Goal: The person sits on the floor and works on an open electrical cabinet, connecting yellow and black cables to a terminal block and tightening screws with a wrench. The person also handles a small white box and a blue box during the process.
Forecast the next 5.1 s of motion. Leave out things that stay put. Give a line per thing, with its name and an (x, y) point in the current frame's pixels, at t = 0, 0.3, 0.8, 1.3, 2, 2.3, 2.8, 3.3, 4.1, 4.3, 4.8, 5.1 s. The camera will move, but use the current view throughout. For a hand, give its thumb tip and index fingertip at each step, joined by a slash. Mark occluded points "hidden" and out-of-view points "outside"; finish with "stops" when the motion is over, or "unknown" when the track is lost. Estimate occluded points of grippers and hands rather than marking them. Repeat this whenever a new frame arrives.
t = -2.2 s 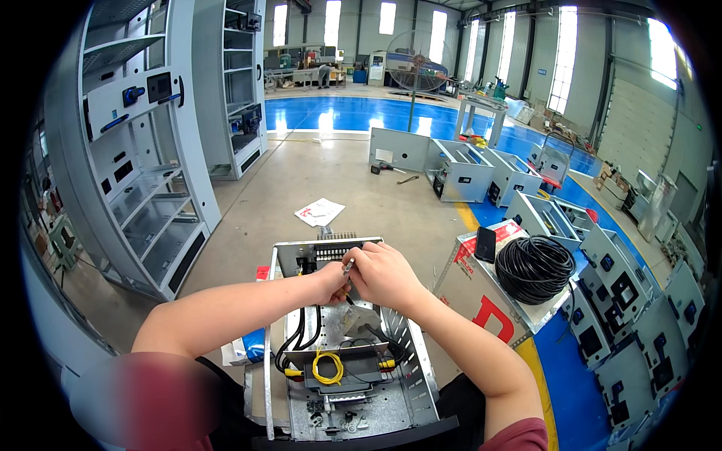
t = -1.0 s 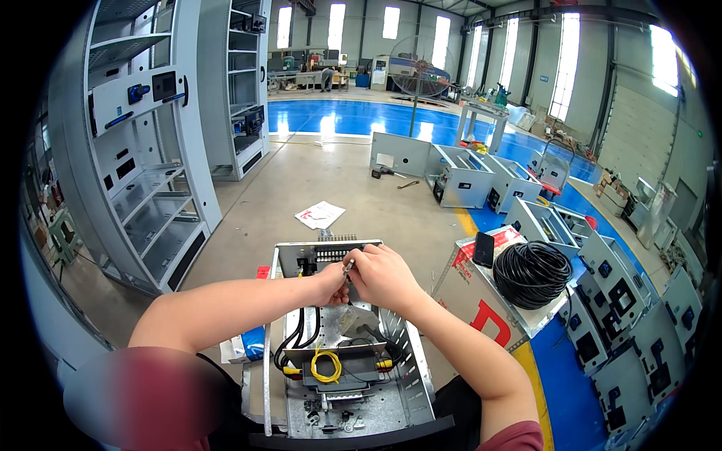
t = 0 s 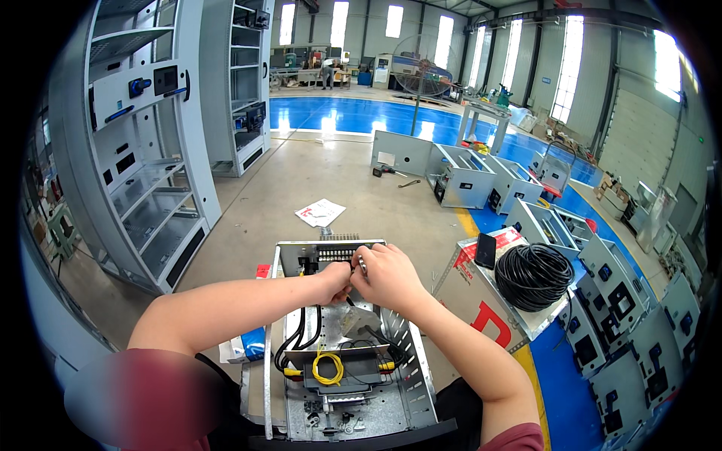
silver wrench: (362, 266) (359, 261) (363, 262) (356, 261) (371, 253) (374, 253) (371, 257) (374, 256) (366, 255) stops
left hand: (356, 270)/(355, 282) (350, 272)/(353, 279) (348, 272)/(357, 276) (342, 273)/(349, 276) (338, 263)/(343, 258) (338, 262)/(341, 258) (337, 263)/(340, 259) (335, 262)/(341, 259) (338, 267)/(343, 263) (335, 268)/(341, 267) (340, 264)/(345, 265) (343, 262)/(346, 265)
right hand: (358, 272)/(361, 263) (360, 269)/(365, 263) (360, 268)/(363, 262) (355, 268)/(358, 261) (365, 259)/(365, 257) stops

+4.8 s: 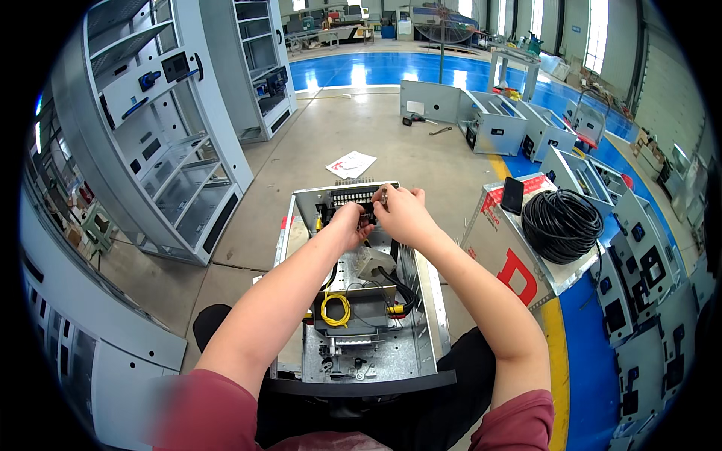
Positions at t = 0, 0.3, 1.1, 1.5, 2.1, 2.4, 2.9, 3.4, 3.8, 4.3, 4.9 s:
silver wrench: (382, 197) (383, 198) (385, 199) (382, 199) (388, 199) (385, 200) (382, 203) (380, 221) (385, 236) (379, 240) (378, 209)
left hand: (362, 210)/(366, 211) (364, 208)/(367, 211) (354, 216)/(361, 216) (355, 237)/(356, 239) (366, 227)/(366, 229) (366, 236)/(370, 240) (367, 227)/(372, 232) (348, 232)/(340, 242) (310, 234)/(305, 252) (305, 251)/(298, 255) (306, 253)/(299, 252)
right hand: (379, 205)/(380, 202) (379, 205)/(380, 202) (379, 207)/(380, 203) (378, 207)/(379, 204) (383, 207)/(384, 203) (383, 207)/(383, 202) (378, 209)/(379, 206) (376, 229)/(376, 220) (390, 237)/(382, 229) (392, 246)/(384, 241) (372, 212)/(377, 209)

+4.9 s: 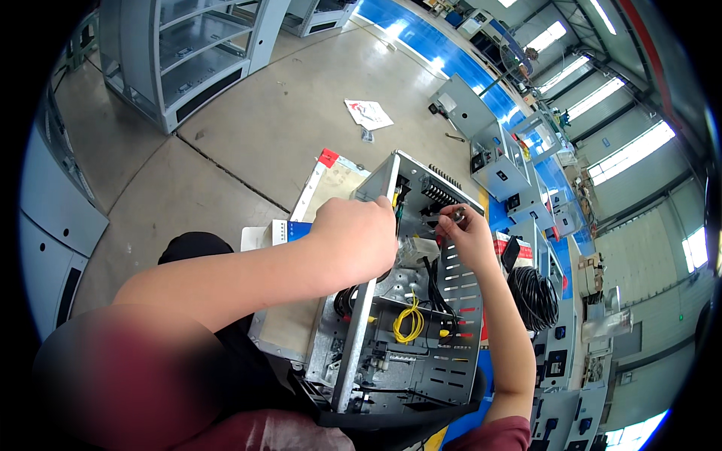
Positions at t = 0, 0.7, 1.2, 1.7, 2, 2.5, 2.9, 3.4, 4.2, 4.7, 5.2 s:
silver wrench: (449, 218) (425, 242) (420, 244) (457, 223) (435, 249) (421, 241) (422, 241) (422, 242) (451, 232) (470, 243) (470, 247)
left hand: (384, 236)/(366, 224) (388, 238)/(370, 227) (387, 243)/(371, 226) (387, 241)/(370, 225) (386, 241)/(368, 227) (387, 245)/(370, 230) (389, 246)/(372, 224) (386, 246)/(370, 225) (398, 236)/(387, 225) (345, 143)/(336, 158) (336, 190)/(334, 200)
right hand: (444, 218)/(446, 215) (430, 263)/(431, 258) (424, 267)/(424, 262) (448, 223)/(452, 220) (435, 251)/(436, 241) (427, 263)/(427, 260) (423, 264)/(424, 262) (421, 267)/(422, 263) (451, 235)/(459, 232) (506, 231)/(490, 232) (503, 234)/(490, 236)

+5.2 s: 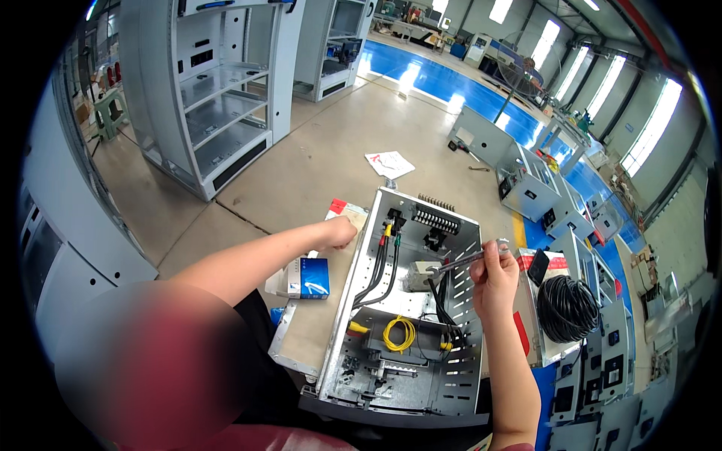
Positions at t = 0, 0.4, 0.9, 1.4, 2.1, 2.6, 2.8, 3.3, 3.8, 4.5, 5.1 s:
silver wrench: (464, 260) (458, 265) (493, 250) (489, 252) (482, 265) (478, 261) (483, 261) (476, 260) (473, 258) (476, 261) (475, 263)
left hand: (352, 234)/(352, 243) (349, 228)/(350, 231) (418, 244)/(416, 241) (416, 252)/(415, 260) (426, 252)/(421, 253) (422, 253)/(421, 254) (430, 248)/(426, 255) (423, 256)/(420, 258) (424, 243)/(423, 252) (410, 266)/(411, 264) (405, 238)/(409, 246)
right hand: (493, 242)/(482, 247) (484, 245)/(476, 252) (528, 246)/(516, 249) (519, 248)/(510, 250) (510, 261)/(503, 264) (506, 255)/(498, 258) (512, 255)/(503, 259) (505, 252)/(497, 258) (501, 250)/(494, 255) (493, 255)/(492, 256) (488, 253)/(486, 255)

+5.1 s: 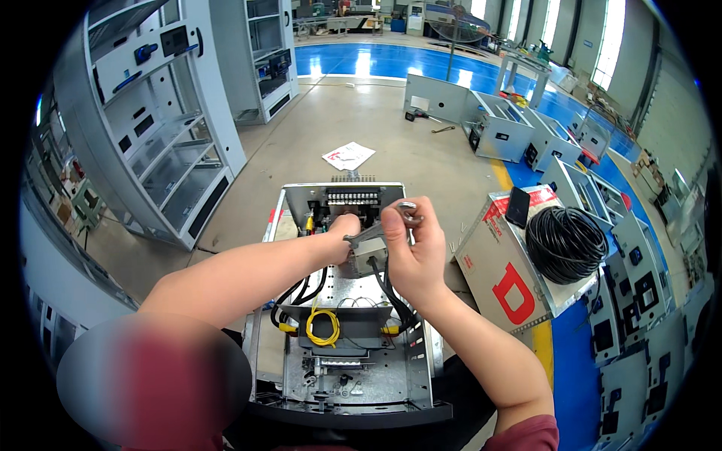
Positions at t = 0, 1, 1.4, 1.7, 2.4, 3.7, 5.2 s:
left hand: (354, 224)/(364, 230) (357, 222)/(367, 228) (358, 221)/(368, 227) (362, 220)/(371, 226) (364, 220)/(370, 226) (369, 222)/(374, 230) (371, 221)/(379, 228)
right hand: (385, 213)/(389, 216) (379, 216)/(384, 214) stops

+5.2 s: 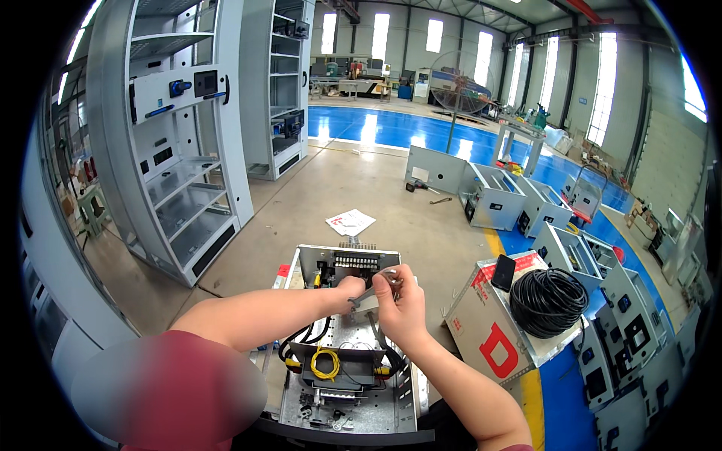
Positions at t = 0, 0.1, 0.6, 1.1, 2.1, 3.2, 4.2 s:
silver wrench: (371, 291) (369, 291) (370, 292) (369, 293) (370, 293) (366, 293) (391, 305)
left hand: (369, 283)/(376, 290) (369, 284)/(376, 291) (368, 284)/(376, 291) (369, 281)/(378, 288) (373, 279)/(379, 289) (369, 295)/(367, 298) (280, 259)/(274, 269)
right hand: (375, 278)/(380, 280) (374, 278)/(381, 281) (374, 278)/(380, 281) (374, 278)/(380, 281) (372, 280)/(380, 281) (373, 278)/(376, 278) (395, 271)/(393, 286)

